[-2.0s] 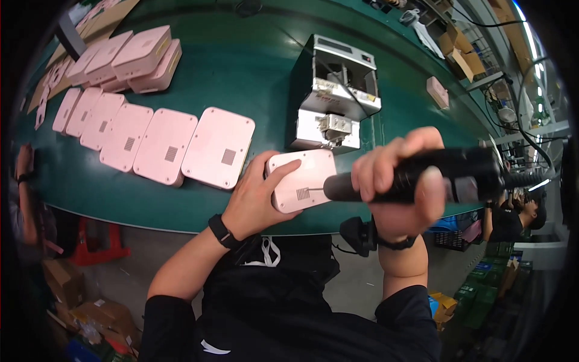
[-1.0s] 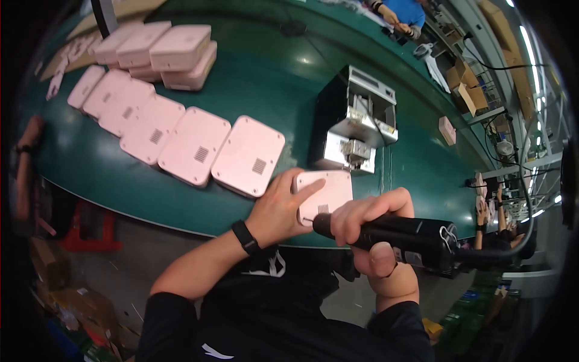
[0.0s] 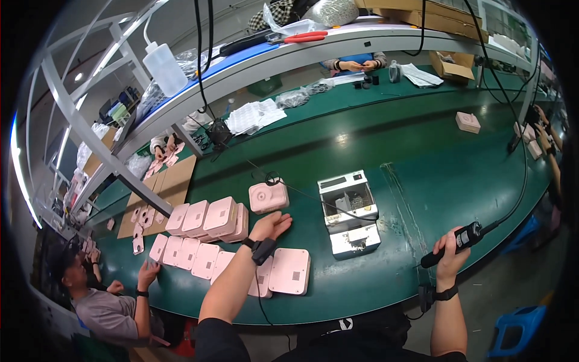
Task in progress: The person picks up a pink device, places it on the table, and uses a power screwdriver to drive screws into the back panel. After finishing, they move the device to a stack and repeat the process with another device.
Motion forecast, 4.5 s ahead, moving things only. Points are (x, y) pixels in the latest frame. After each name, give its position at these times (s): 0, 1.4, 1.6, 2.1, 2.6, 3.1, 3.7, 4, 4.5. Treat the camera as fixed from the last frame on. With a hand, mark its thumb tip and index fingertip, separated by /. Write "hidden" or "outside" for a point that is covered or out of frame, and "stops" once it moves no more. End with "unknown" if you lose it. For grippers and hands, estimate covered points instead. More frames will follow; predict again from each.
black electric screwdriver: (452, 244) (413, 208) (416, 210) (417, 204) (421, 188) (422, 186) (421, 190) (409, 206) (407, 212)
left hand: (276, 211)/(281, 211) (283, 329)/(278, 312) (276, 332)/(281, 313) (272, 331)/(283, 316) (276, 330)/(286, 314) (277, 326)/(287, 312) (277, 327)/(287, 312) (274, 329)/(284, 315) (265, 331)/(275, 318)
right hand: (452, 232)/(451, 231) (424, 185)/(415, 191) (425, 188)/(416, 192) (424, 187)/(416, 196) (426, 188)/(418, 194) (428, 186)/(418, 190) (426, 182)/(416, 189) (419, 189)/(408, 194) (410, 194)/(407, 201)

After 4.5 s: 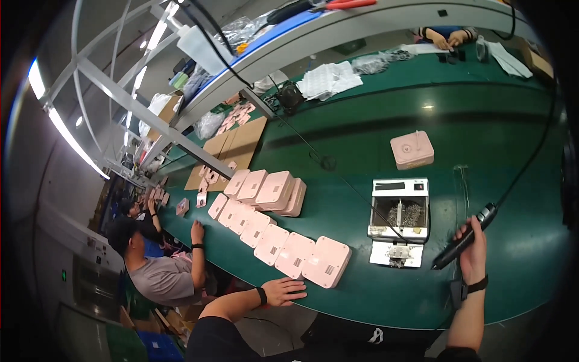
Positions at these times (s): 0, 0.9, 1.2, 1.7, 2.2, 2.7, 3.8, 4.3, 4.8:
pink square device: (295, 255) (295, 255) (295, 255) (295, 255) (295, 255) (295, 255) (299, 242) (295, 245) (295, 245)
pink square device: (242, 219) (242, 219) (242, 219) (242, 219) (242, 219) (242, 219) (247, 224) (230, 234) (230, 234)
left hand: (292, 303)/(305, 294) (297, 300)/(309, 290) (297, 302)/(310, 292) (293, 304)/(307, 296) (295, 300)/(305, 288) (267, 279)/(254, 260) (251, 222)/(239, 214) (272, 244)/(264, 223) (326, 265)/(314, 232)
right hand: (476, 217)/(470, 222) (372, 332)/(378, 323) (412, 333)/(415, 322) outside/(418, 358) (357, 329)/(368, 314) (355, 334)/(366, 315) (298, 267)/(283, 245) (355, 315)/(357, 294) (470, 267)/(489, 253)

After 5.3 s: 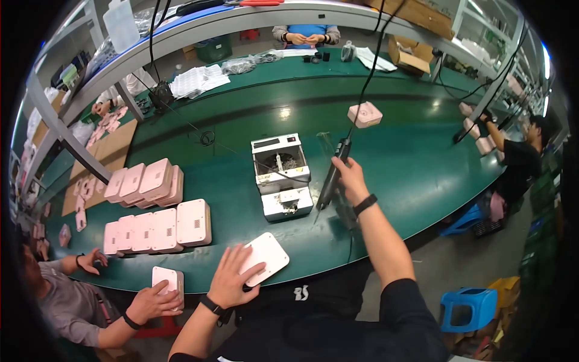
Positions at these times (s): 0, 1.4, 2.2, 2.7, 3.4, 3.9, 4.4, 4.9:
black electric screwdriver: (334, 174) (362, 191) (326, 170) (313, 180) (309, 197) (310, 171) (304, 187) (299, 187)
pink square device: (263, 259) (268, 252) (275, 248) (277, 245) (278, 246) (286, 240) stops
left hand: (259, 288)/(258, 263) (244, 257)/(226, 245) (279, 271)/(267, 240) (279, 267)/(271, 238) (278, 267)/(272, 238) (286, 261)/(281, 231) stops
right hand: (333, 161)/(338, 159) (359, 178)/(364, 175) (317, 154)/(318, 152) (299, 169)/(302, 169) (297, 192)/(301, 189) (300, 161)/(302, 158) (293, 176)/(295, 172) (288, 181)/(291, 176)

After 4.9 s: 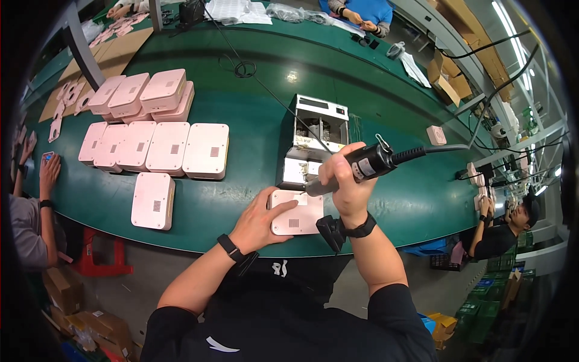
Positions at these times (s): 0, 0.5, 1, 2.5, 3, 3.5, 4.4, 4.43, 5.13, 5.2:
black electric screwdriver: (353, 170) (369, 163) (346, 172) (396, 231) (369, 238) (371, 233) (381, 224) (379, 220) (339, 192) (339, 193)
left hand: (288, 235)/(297, 203) (297, 235)/(307, 202) (301, 234)/(309, 202) (285, 203)/(281, 199) (288, 251)/(280, 245) (288, 253)/(281, 247) (290, 245)/(286, 221) (290, 242)/(285, 216) (284, 241)/(299, 212) (284, 240)/(299, 212)
right hand: (342, 158)/(345, 154) (361, 147)/(362, 143) (332, 161)/(336, 152) (406, 221)/(403, 211) (386, 228)/(375, 215) (390, 217)/(380, 210) (382, 218)/(375, 204) (375, 212)/(370, 198) (322, 184)/(329, 170) (322, 186)/(329, 171)

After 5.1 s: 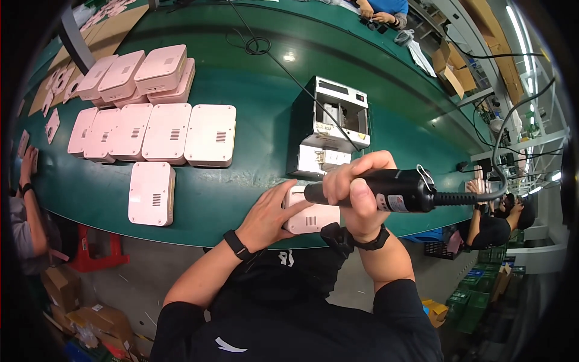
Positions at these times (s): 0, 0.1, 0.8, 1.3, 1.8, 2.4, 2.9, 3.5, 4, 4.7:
black electric screwdriver: (371, 191) (372, 193) (361, 192) (417, 174) (404, 172) (390, 214) (389, 206) (397, 172) (380, 211) (368, 223)
pink square device: (312, 210) (312, 210) (311, 210) (295, 202) stops
left hand: (294, 232)/(311, 202) (293, 231)/(311, 203) (294, 231)/(311, 206) (275, 225)/(294, 194) (276, 221)/(294, 190) (276, 220)/(294, 190) (275, 220)/(294, 190) (279, 223)/(293, 190) (286, 229)/(294, 188) (284, 225)/(295, 189)
right hand: (355, 183)/(359, 167) (356, 185)/(359, 167) (337, 186)/(347, 173) (413, 156)/(412, 151) (394, 154)/(393, 153) (376, 203)/(381, 195) (375, 198)/(379, 189) (394, 156)/(392, 149) (375, 205)/(370, 190) (354, 223)/(357, 206)

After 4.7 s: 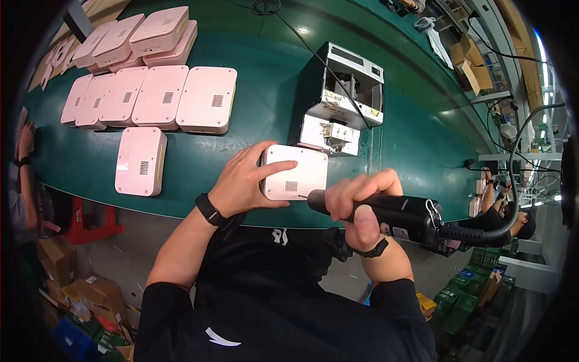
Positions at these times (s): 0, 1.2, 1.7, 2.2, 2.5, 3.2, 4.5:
black electric screwdriver: (376, 212) (409, 196) (370, 220) (354, 224) (416, 204) (402, 226) (434, 145)
pink square device: (295, 173) (311, 180) (304, 181) (302, 179) (307, 189) (315, 59) (369, 27)
pink square device: (207, 99) (207, 99) (207, 99) (207, 99) (207, 99) (207, 99) (311, 194)
left hand: (281, 202)/(295, 164) (293, 202)/(308, 165) (294, 201)/(309, 166) (291, 199)/(307, 168) (287, 205)/(298, 165) (245, 54)/(265, 59) (288, 216)/(299, 177)
right hand: (361, 211)/(365, 190) (409, 180)/(404, 165) (363, 225)/(365, 190) (322, 228)/(338, 201) (426, 197)/(417, 178) (409, 214)/(410, 212) (425, 122)/(425, 123)

